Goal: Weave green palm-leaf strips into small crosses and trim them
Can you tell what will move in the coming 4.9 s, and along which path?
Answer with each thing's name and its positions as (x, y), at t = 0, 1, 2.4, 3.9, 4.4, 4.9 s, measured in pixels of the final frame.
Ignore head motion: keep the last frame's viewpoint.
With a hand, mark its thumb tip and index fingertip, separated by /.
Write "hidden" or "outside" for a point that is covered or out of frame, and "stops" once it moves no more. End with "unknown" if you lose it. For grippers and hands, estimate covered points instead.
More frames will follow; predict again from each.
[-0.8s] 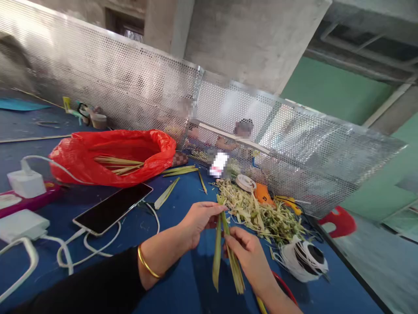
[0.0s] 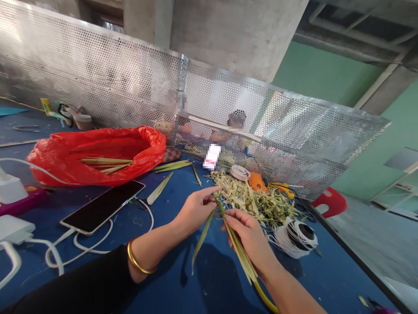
green palm-leaf strips woven together: (221, 210) (223, 219) (221, 214) (230, 238) (215, 207) (217, 207)
left hand: (217, 206)/(223, 188) (222, 220)/(221, 215) (220, 213)/(222, 217) (241, 245)/(239, 247) (215, 204)/(216, 203) (220, 203)/(219, 204)
right hand: (224, 215)/(222, 219) (242, 202)/(242, 206) (236, 207)/(240, 205) (227, 212)/(227, 219) (232, 210)/(233, 208) (249, 199)/(248, 201)

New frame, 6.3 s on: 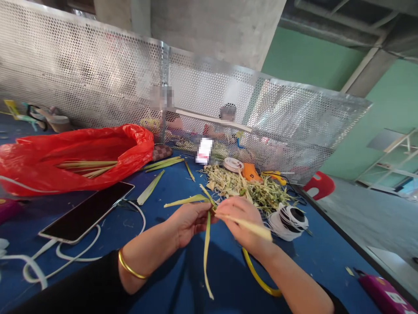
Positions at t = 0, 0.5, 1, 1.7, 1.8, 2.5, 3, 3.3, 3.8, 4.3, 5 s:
green palm-leaf strips woven together: (212, 208) (213, 203) (210, 206) (216, 212) (214, 210) (207, 206) (207, 206) (204, 203) (209, 204) (213, 213) (208, 212)
left hand: (213, 204)/(214, 209) (211, 202)/(214, 199) (210, 204)/(211, 202) (221, 218)/(223, 217) (218, 211)/(220, 213) (210, 202)/(211, 202) (208, 201)/(210, 199) (207, 196)/(208, 198) (209, 200)/(211, 199) (227, 224)/(228, 226) (217, 209)/(217, 210)
right hand: (220, 212)/(215, 216) (217, 221)/(211, 219) (223, 218)/(212, 211) (222, 206)/(223, 213) (223, 205)/(223, 213) (208, 216)/(212, 229) (213, 220)/(214, 231) (219, 218)/(216, 223) (223, 211)/(220, 215) (217, 211)/(217, 205) (213, 227)/(206, 231)

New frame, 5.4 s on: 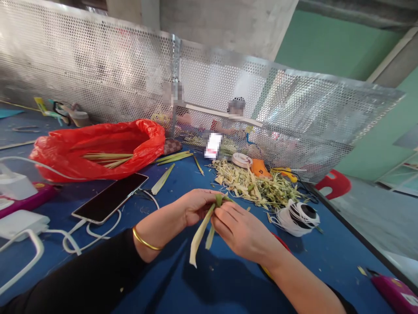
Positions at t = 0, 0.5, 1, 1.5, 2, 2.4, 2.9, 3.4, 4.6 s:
left hand: (225, 200)/(226, 198) (222, 196)/(227, 194) (222, 191)/(225, 192) (228, 195)/(229, 197) (228, 198)/(227, 200) (224, 201)/(228, 201) (220, 198)/(229, 200) (224, 197)/(232, 202) (217, 194)/(221, 192)
right hand: (217, 225)/(212, 224) (217, 220)/(210, 215) (235, 195)/(234, 201) (232, 198)/(233, 202) (231, 201)/(229, 190) (231, 200)/(228, 198) (233, 203)/(223, 200) (231, 200)/(228, 202) (230, 214)/(218, 207)

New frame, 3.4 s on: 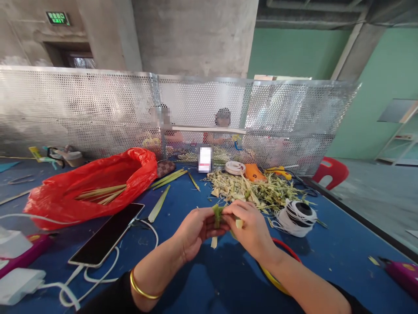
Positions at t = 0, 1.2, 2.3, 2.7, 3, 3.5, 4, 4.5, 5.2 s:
green palm-leaf strips woven together: (217, 214) (212, 212) (226, 217) (226, 215) (223, 212) (220, 212) (219, 212) (221, 216) (222, 214)
left hand: (218, 214)/(227, 218) (213, 211)/(216, 209) (232, 220)/(234, 231) (231, 222)/(232, 225) (231, 218)/(230, 218) (228, 215)/(228, 221) (224, 211)/(223, 216) (229, 218)/(223, 220) (228, 220)/(225, 219)
right hand: (227, 215)/(224, 219) (226, 231)/(214, 226) (232, 209)/(239, 218) (230, 212)/(241, 220) (231, 209)/(241, 220) (229, 207)/(233, 211) (234, 216)/(228, 214) (244, 196)/(241, 201) (232, 217)/(240, 225)

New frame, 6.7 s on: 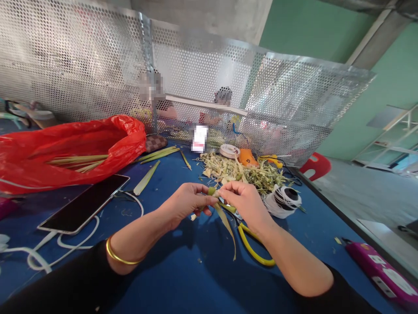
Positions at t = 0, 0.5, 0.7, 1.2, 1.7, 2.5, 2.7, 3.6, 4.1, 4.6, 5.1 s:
green palm-leaf strips woven together: (213, 193) (214, 193) (212, 193) (212, 193) (211, 194) (220, 219) (221, 223) (227, 236) (216, 200) (211, 193) (207, 185)
left hand: (221, 200)/(216, 200) (222, 201)/(217, 200) (221, 201)/(215, 200) (219, 200)/(217, 198) (218, 201)/(217, 199) (222, 231)/(215, 231) (225, 234)/(220, 235) (226, 247)/(216, 252) (222, 212)/(223, 211) (220, 194)/(215, 202) (218, 187)/(213, 196)
right hand: (220, 191)/(221, 198) (219, 190)/(220, 197) (218, 190)/(216, 197) (222, 192)/(220, 196) (217, 193)/(216, 198) (216, 194)/(219, 200) (223, 184)/(225, 191) (233, 176)/(234, 184) (222, 187)/(221, 189) (226, 186)/(223, 190) (201, 201)/(204, 218)

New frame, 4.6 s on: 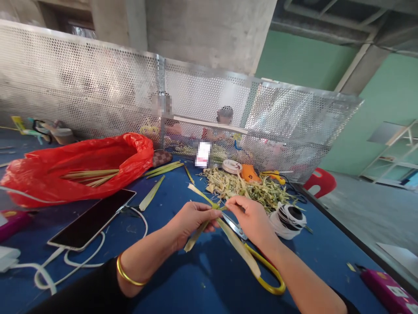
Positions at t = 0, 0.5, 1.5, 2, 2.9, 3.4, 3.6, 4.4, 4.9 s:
green palm-leaf strips woven together: (216, 210) (212, 202) (209, 198) (208, 203) (218, 216) (222, 224) (225, 222) (223, 224) (216, 218)
left hand: (225, 211)/(220, 219) (223, 204)/(218, 214) (213, 199)/(215, 200) (215, 202)/(212, 208) (224, 220)/(220, 223) (232, 230)/(225, 246) (233, 226)/(226, 244) (231, 218)/(230, 233) (225, 214)/(224, 225)
right hand: (230, 203)/(228, 207) (206, 218)/(209, 236) (220, 213)/(221, 205) (222, 213)/(223, 226) (226, 200)/(224, 208) (217, 212)/(216, 218) (220, 207)/(222, 212) (228, 197)/(222, 201) (224, 215)/(223, 222)

